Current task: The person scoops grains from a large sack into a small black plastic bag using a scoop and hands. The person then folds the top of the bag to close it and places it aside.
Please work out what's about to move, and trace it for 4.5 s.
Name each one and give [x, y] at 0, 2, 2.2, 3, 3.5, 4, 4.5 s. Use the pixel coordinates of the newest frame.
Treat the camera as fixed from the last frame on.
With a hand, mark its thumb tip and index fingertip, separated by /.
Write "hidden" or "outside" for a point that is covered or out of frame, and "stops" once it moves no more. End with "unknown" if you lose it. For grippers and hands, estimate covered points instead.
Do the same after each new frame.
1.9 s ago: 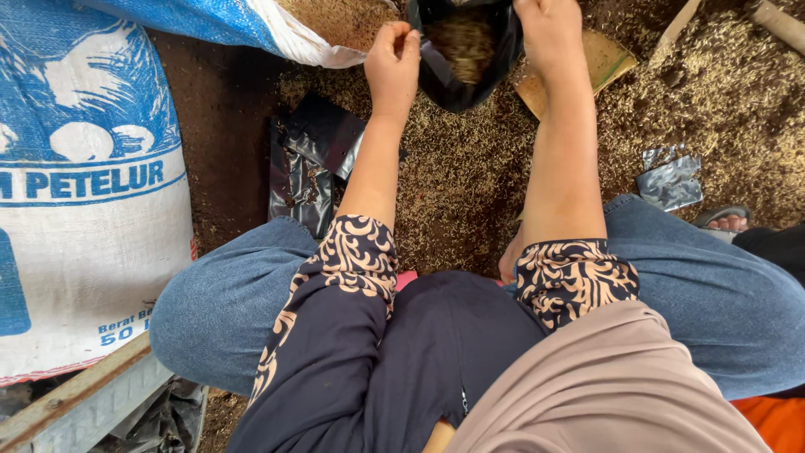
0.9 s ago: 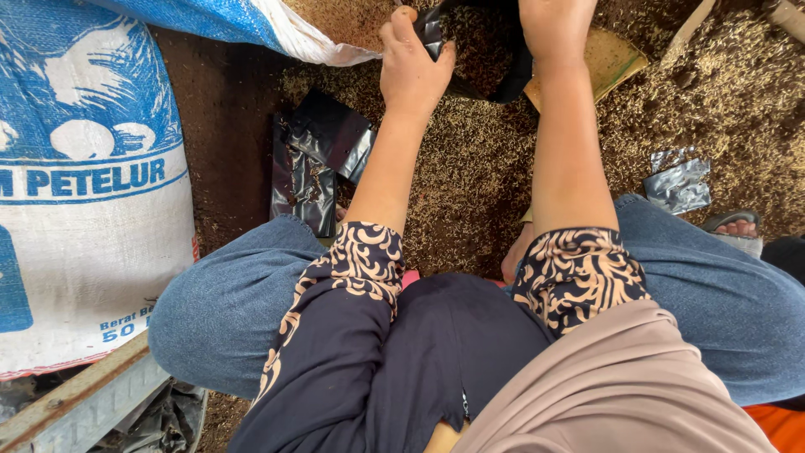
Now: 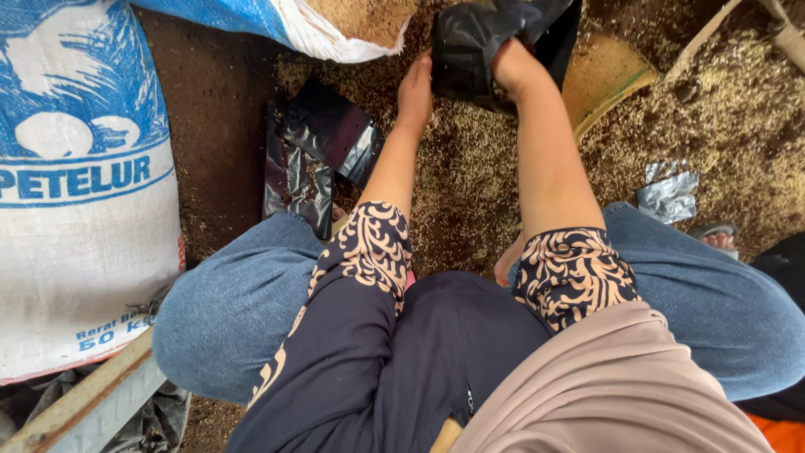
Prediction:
black plastic bag: [497, 50] [503, 69] [517, 60] [516, 86] [501, 96] [499, 101] [505, 101]
left hand: [427, 52]/[433, 45] [498, 27]/[471, 6] [492, 24]/[496, 7] [487, 60]/[490, 51] [447, 66]/[460, 46] [440, 72]/[447, 67] [460, 76]/[448, 83]
right hand: [482, 35]/[480, 37] [519, 38]/[518, 32] [490, 52]/[487, 29] [523, 64]/[515, 68] [497, 3]/[504, 15] [479, 34]/[485, 31] [478, 36]/[481, 32]

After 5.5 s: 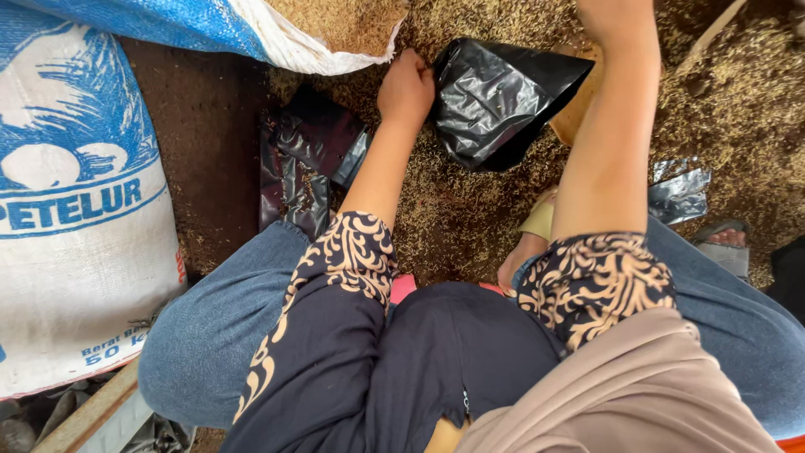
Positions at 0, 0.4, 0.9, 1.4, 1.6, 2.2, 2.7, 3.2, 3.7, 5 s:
black plastic bag: [503, 101] [488, 91] [478, 64] [486, 71] [478, 61] [484, 59] [488, 58] [484, 57] [491, 66] [477, 62]
yellowish plastic scoop: [579, 94] [579, 94] [579, 94] [579, 94] [579, 94] [579, 94] [579, 94] [579, 94] [579, 94] [561, 54]
left hand: [434, 68]/[421, 65] [502, 83]/[501, 69] [424, 51]/[414, 55] [446, 34]/[434, 40] [434, 37]/[422, 42] [406, 73]/[404, 63] [433, 79]/[423, 53] [446, 55]/[408, 31] [458, 28]/outside outside
right hand: [573, 9]/[593, 6] [522, 110]/[530, 119] [528, 20]/[547, 14] [514, 62]/[532, 50] [510, 43]/[521, 32] [471, 59]/[462, 43] [472, 46]/[461, 47] [458, 51]/[454, 61] [537, 42]/[538, 23] [574, 77]/[599, 43]

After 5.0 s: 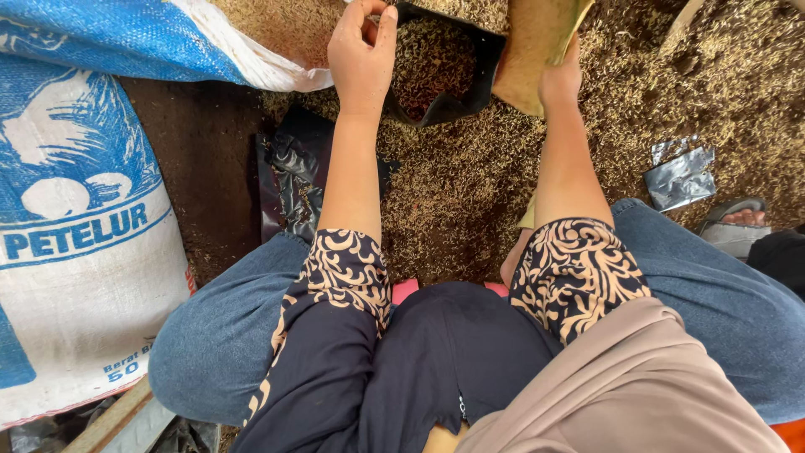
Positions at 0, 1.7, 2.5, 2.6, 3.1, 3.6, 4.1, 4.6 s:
black plastic bag: [440, 63] [421, 68] [420, 68] [418, 69] [428, 65] [434, 57] [434, 61] [455, 70]
yellowish plastic scoop: [538, 48] [506, 62] [548, 79] [549, 80] [515, 98] [526, 132] [509, 147] [509, 147]
left hand: [391, 11]/[389, 10] [418, 119]/[420, 112] [399, 98]/[387, 114] [398, 98]/[389, 109] [401, 95]/[394, 102] [406, 92]/[400, 100] [395, 80]/[392, 96] [393, 47]/[393, 63]
right hand: [554, 69]/[576, 33] [527, 7]/outside [566, 78]/[603, 38] [579, 52]/outside [557, 35]/outside [522, 55]/[532, 61] [475, 64]/[491, 66] [530, 30]/[518, 31]

